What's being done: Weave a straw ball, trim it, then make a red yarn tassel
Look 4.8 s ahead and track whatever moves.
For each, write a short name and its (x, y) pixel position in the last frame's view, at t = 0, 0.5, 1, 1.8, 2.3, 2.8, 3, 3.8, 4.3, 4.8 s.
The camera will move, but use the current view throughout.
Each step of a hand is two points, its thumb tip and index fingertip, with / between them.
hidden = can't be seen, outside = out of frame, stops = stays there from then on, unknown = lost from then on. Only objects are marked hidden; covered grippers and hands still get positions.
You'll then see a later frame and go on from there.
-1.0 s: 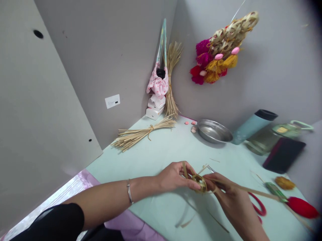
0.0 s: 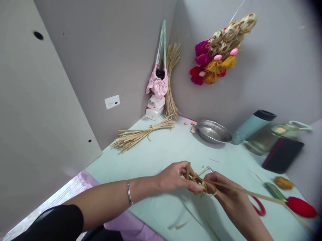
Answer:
woven straw ball with loose strands: (200, 185) (199, 180) (200, 186) (195, 173) (197, 177) (197, 177) (197, 178) (198, 179) (199, 184) (200, 183)
left hand: (205, 193)/(195, 178) (201, 185)/(193, 171) (204, 193)/(194, 176) (200, 177)/(191, 166) (200, 182)/(192, 168) (200, 183)/(191, 169) (200, 184)/(191, 170) (202, 185)/(192, 170) (204, 192)/(194, 175) (204, 192)/(196, 174)
right hand: (203, 183)/(206, 189) (207, 180)/(204, 180) (205, 181)/(209, 187) (211, 182)/(208, 175) (209, 182)/(208, 177) (208, 182)/(206, 177) (208, 181)/(206, 178) (210, 183)/(206, 179) (206, 182)/(207, 182) (211, 181)/(209, 179)

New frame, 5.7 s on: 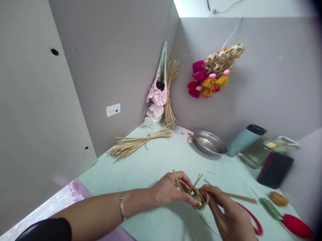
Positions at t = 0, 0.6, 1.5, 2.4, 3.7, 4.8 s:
woven straw ball with loose strands: (196, 197) (198, 196) (197, 195) (196, 186) (192, 201) (195, 206)
left hand: (201, 210)/(192, 188) (200, 206)/(190, 186) (199, 208)/(191, 185) (179, 182)/(195, 173) (188, 194)/(187, 190) (184, 180)/(182, 180)
right hand: (207, 194)/(202, 190) (208, 195)/(205, 189) (204, 198)/(200, 191) (203, 200)/(201, 184) (195, 207)/(190, 192) (196, 219)/(192, 198)

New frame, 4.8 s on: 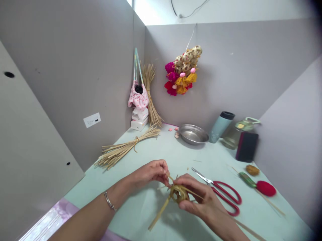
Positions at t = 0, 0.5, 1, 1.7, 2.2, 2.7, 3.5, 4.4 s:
woven straw ball with loose strands: (179, 193) (184, 179) (176, 177) (174, 167) (171, 166) (170, 165) (171, 166) (171, 168)
left hand: (168, 173)/(167, 173) (181, 195)/(184, 168) (173, 175)/(182, 171) (169, 162)/(171, 161) (174, 168)/(173, 159) (175, 171)/(171, 157) (176, 175)/(172, 159) (176, 176)/(173, 160)
right hand: (178, 204)/(174, 186) (184, 177)/(181, 170) (192, 177)/(187, 171) (183, 176)/(177, 174) (176, 176)/(171, 176) (178, 173)/(178, 184) (176, 173)/(180, 190) (179, 175)/(178, 176)

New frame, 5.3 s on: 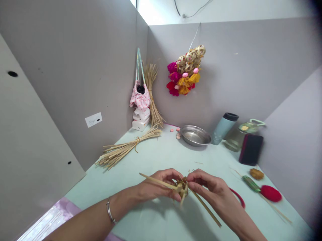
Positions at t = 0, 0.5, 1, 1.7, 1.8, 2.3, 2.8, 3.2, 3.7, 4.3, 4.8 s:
woven straw ball with loose strands: (182, 187) (180, 191) (181, 188) (177, 175) (180, 172) (178, 171) (175, 170) (173, 169) (172, 172) (178, 182) (169, 165)
left hand: (182, 203)/(184, 182) (179, 197)/(183, 186) (180, 206)/(185, 182) (179, 189)/(176, 166) (176, 179)/(174, 159) (178, 198)/(179, 158) (175, 170)/(176, 160) (172, 170)/(173, 160) (170, 168)/(177, 170) (174, 174)/(181, 179) (170, 164)/(169, 159)
right hand: (187, 181)/(186, 186) (187, 184)/(189, 189) (199, 171)/(193, 172) (193, 180)/(191, 186) (194, 181)/(192, 186) (193, 185)/(188, 186) (184, 188)/(180, 185) (184, 184)/(181, 183) (188, 186)/(190, 172) (192, 184)/(191, 185) (193, 186)/(188, 178)

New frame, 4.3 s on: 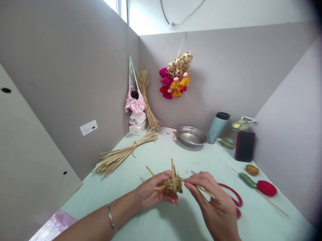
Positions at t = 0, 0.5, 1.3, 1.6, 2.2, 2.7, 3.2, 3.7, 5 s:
woven straw ball with loose strands: (174, 184) (164, 168) (168, 174) (169, 174) (168, 174) (170, 175) (172, 177) (173, 179) (177, 181)
left hand: (170, 176)/(177, 180) (165, 166)/(165, 161) (168, 171)/(169, 165) (168, 170)/(169, 165) (169, 172)/(169, 166) (170, 176)/(169, 167) (172, 180)/(173, 170) (173, 180)/(174, 171) (175, 186)/(177, 175)
right hand: (187, 184)/(185, 186) (188, 186)/(183, 179) (175, 186)/(177, 190) (179, 180)/(182, 186) (178, 180)/(181, 189) (177, 181)/(181, 191) (177, 184)/(184, 196) stops

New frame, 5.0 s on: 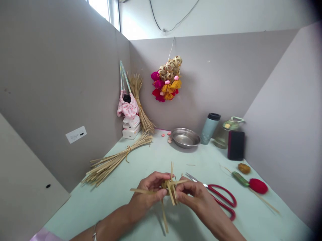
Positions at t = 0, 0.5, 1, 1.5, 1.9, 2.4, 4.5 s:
left hand: (168, 192)/(170, 180) (167, 191)/(169, 178) (166, 185)/(167, 174) (166, 188)/(168, 177) (165, 184)/(166, 176) (166, 186)/(167, 180) (153, 171)/(172, 183)
right hand: (172, 191)/(177, 201) (172, 193)/(178, 204) (172, 192)/(177, 201) (171, 189)/(177, 198) (172, 191)/(176, 200) (171, 190)/(175, 197) (175, 179)/(167, 184)

